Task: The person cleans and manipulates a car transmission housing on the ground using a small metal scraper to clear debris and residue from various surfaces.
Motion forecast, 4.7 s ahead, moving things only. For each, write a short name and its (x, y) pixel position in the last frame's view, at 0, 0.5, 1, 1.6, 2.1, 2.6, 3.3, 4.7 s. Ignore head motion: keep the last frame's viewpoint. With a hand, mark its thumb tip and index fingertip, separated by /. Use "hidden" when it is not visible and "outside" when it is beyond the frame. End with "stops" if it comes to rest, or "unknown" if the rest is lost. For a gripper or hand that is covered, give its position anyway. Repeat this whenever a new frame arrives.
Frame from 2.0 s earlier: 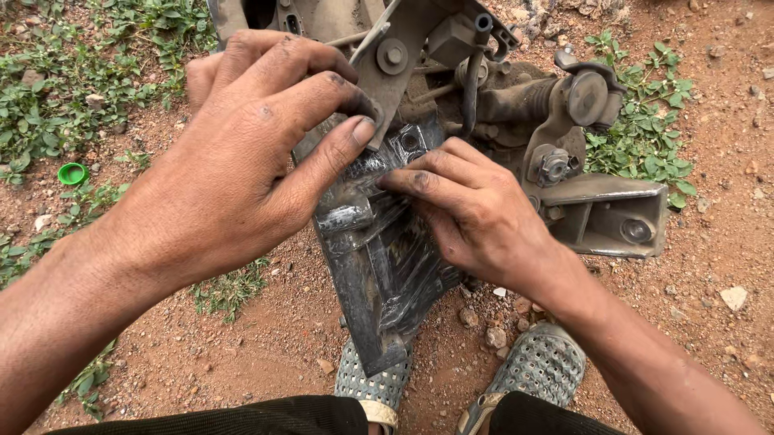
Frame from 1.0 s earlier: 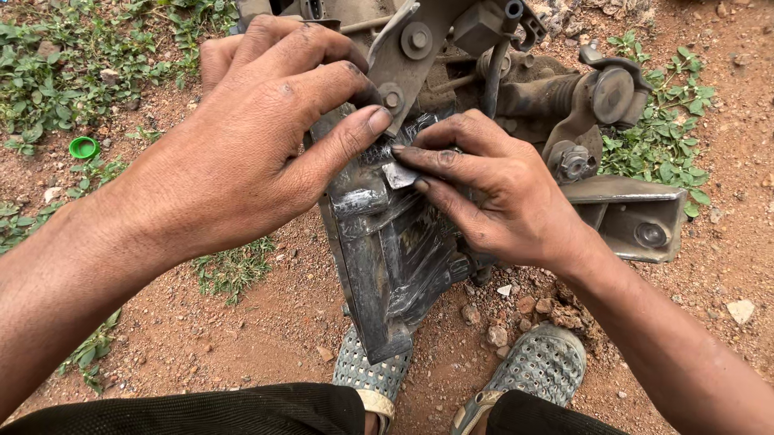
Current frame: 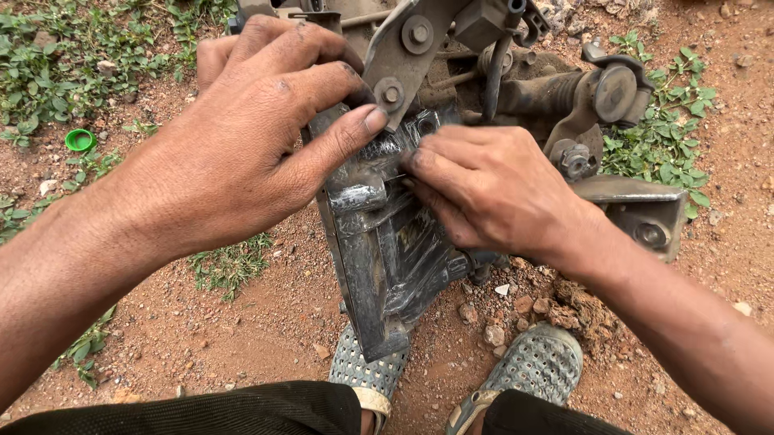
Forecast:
small metal scraper blade: (397, 179) (391, 160) (383, 171) (401, 153) (395, 142) (387, 167) (396, 176) (386, 221)
left hand: (367, 126)/(357, 98) (364, 130)/(357, 103) (363, 131)/(357, 105) (363, 118)/(351, 97) (359, 106)/(348, 85) (356, 109)/(344, 88) (357, 114)/(341, 87) (328, 123)/(314, 107)
right hand: (412, 168)/(419, 167) (408, 176)/(421, 168) (415, 186)/(432, 184) (406, 164)/(417, 165) (414, 172)/(430, 173) (413, 184)/(422, 186) (424, 201)/(419, 187) (409, 240)/(406, 226)

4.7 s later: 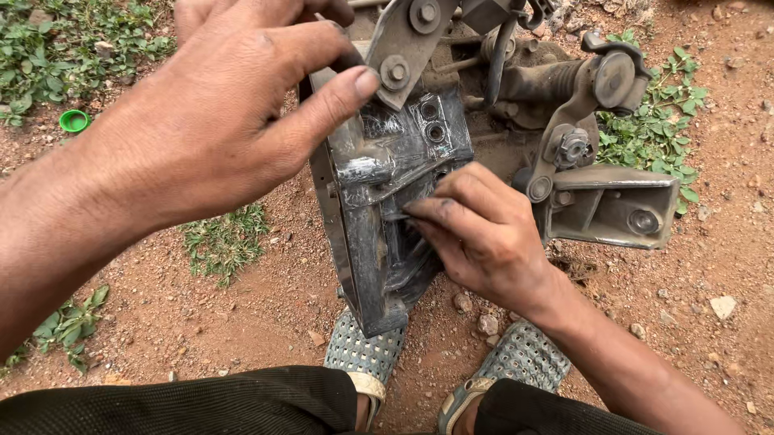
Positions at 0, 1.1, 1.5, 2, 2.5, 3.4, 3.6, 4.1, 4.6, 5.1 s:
small metal scraper blade: (399, 215) (408, 219) (403, 243) (420, 219) (416, 210) (418, 222) (413, 231) (415, 214) (413, 246) (419, 257)
left hand: (352, 104)/(333, 87) (384, 121)/(366, 90) (386, 135)/(375, 99) (372, 131)/(354, 97) (390, 147)/(380, 100) (421, 141)/(415, 99) (417, 142)/(413, 98) (412, 141)/(404, 105) (408, 142)/(401, 102) (417, 140)/(407, 102)
right hand: (421, 236)/(420, 221) (424, 231)/(425, 216) (421, 238)/(417, 222) (434, 234)/(432, 219) (430, 227)/(433, 214) (422, 224)/(425, 210) (423, 213)/(426, 200) (421, 211)/(423, 192) (435, 254)/(418, 240) (430, 253)/(416, 238)

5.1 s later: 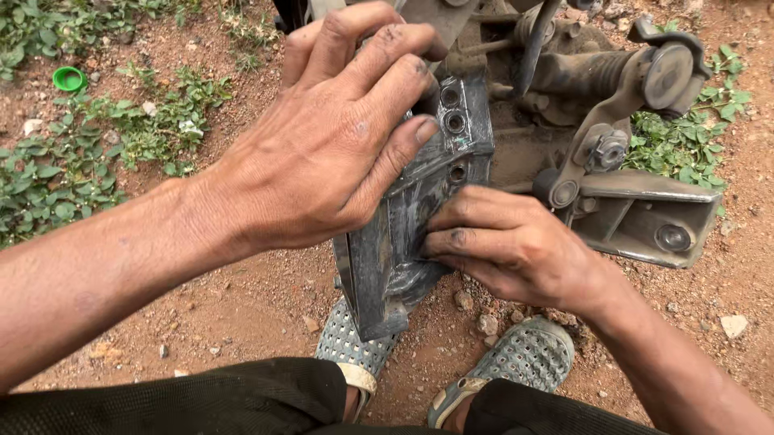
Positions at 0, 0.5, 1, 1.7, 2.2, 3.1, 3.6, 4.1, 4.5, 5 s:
small metal scraper blade: (422, 254) (419, 251) (422, 255) hidden hidden hidden hidden (452, 203) hidden hidden
left hand: (429, 127)/(419, 82) (426, 133)/(416, 92) (425, 135)/(416, 95) (423, 136)/(413, 96) (424, 138)/(416, 94) (403, 233)/(426, 215) (401, 223)/(399, 208) (405, 203)/(412, 182) (395, 201)/(397, 190) (432, 206)/(425, 194)
right hand: (435, 251)/(421, 234) (435, 247)/(424, 235) (435, 256)/(421, 239) (447, 248)/(422, 224) (454, 248)/(434, 230) (472, 234)/(469, 208) (449, 225)/(452, 204) (453, 221)/(459, 209) (441, 229)/(448, 218) (431, 224)/(436, 204)

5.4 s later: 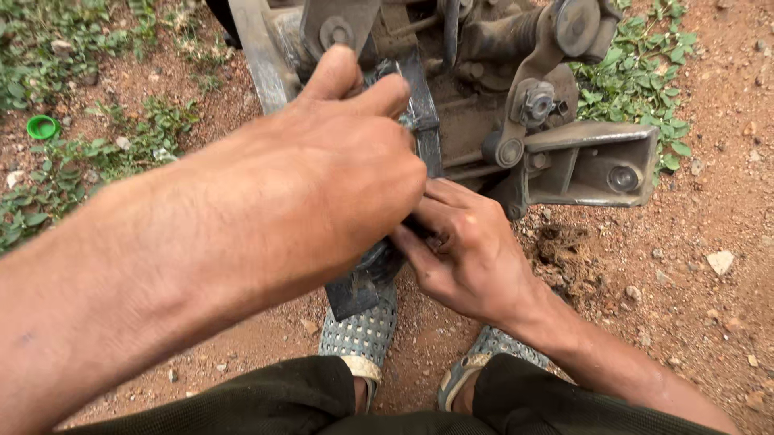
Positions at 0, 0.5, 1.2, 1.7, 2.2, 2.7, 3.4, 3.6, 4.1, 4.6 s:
left hand: (346, 218)/(325, 212) (351, 233)/(332, 216) (364, 210)/(350, 193) (359, 192)/(353, 170) (322, 209)/(333, 175) (348, 200)/(340, 168) (368, 199)/(352, 184) (376, 210)/(355, 195) (368, 227)/(350, 213) (365, 228)/(351, 222)
right hand: (402, 221)/(397, 198) (398, 220)/(398, 195) (406, 216)/(407, 197) (404, 196)/(403, 172) (390, 192)/(392, 169) (405, 189)/(395, 162) (413, 211)/(418, 197) (407, 219)/(411, 202) (400, 232)/(390, 209) (398, 235)/(384, 201)

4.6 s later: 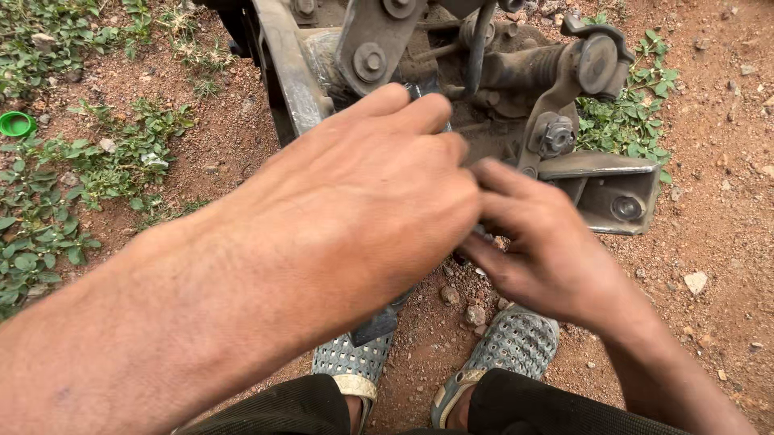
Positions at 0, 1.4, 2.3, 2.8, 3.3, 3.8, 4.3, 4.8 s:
left hand: (417, 232)/(400, 225) (435, 224)/(446, 210) (406, 185)/(383, 158) (392, 166)/(386, 148) (377, 170)/(381, 158) (372, 167)/(379, 153) (368, 160)/(384, 154) (370, 159)/(385, 137)
right hand: (440, 241)/(430, 206) (455, 240)/(464, 222) (430, 248)/(451, 259) (424, 252)/(453, 273) (443, 279)/(469, 302) (397, 271)/(420, 275) (432, 287)/(451, 302) (373, 288)/(405, 313)

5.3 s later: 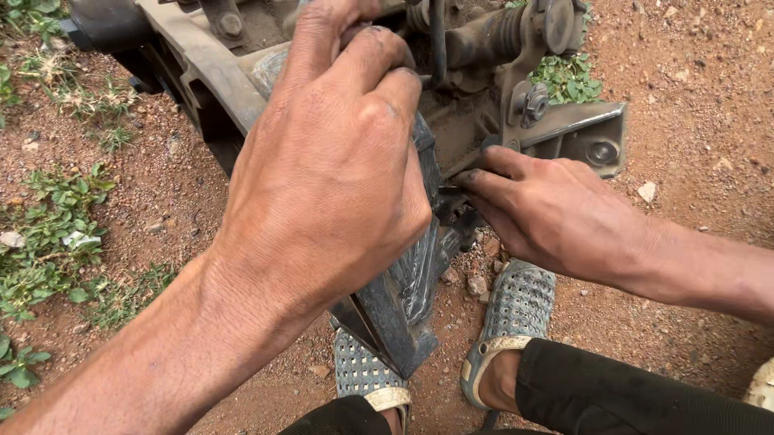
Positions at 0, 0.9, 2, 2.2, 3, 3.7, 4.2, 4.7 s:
small metal scraper blade: (450, 188) hidden (475, 162) (467, 162) (449, 155) (464, 141) (459, 173) (469, 128)
left hand: (387, 131)/(402, 79) (408, 133)/(419, 94) (426, 143)/(415, 102) (432, 136)/(417, 104) (438, 134)/(418, 101) stops
right hand: (494, 211)/(478, 179) (471, 207)/(459, 198) (505, 206)/(498, 170) (487, 201)/(480, 167) (478, 188)/(463, 157) (472, 177)/(467, 147) (476, 215)/(482, 186) (461, 176)/(471, 153)

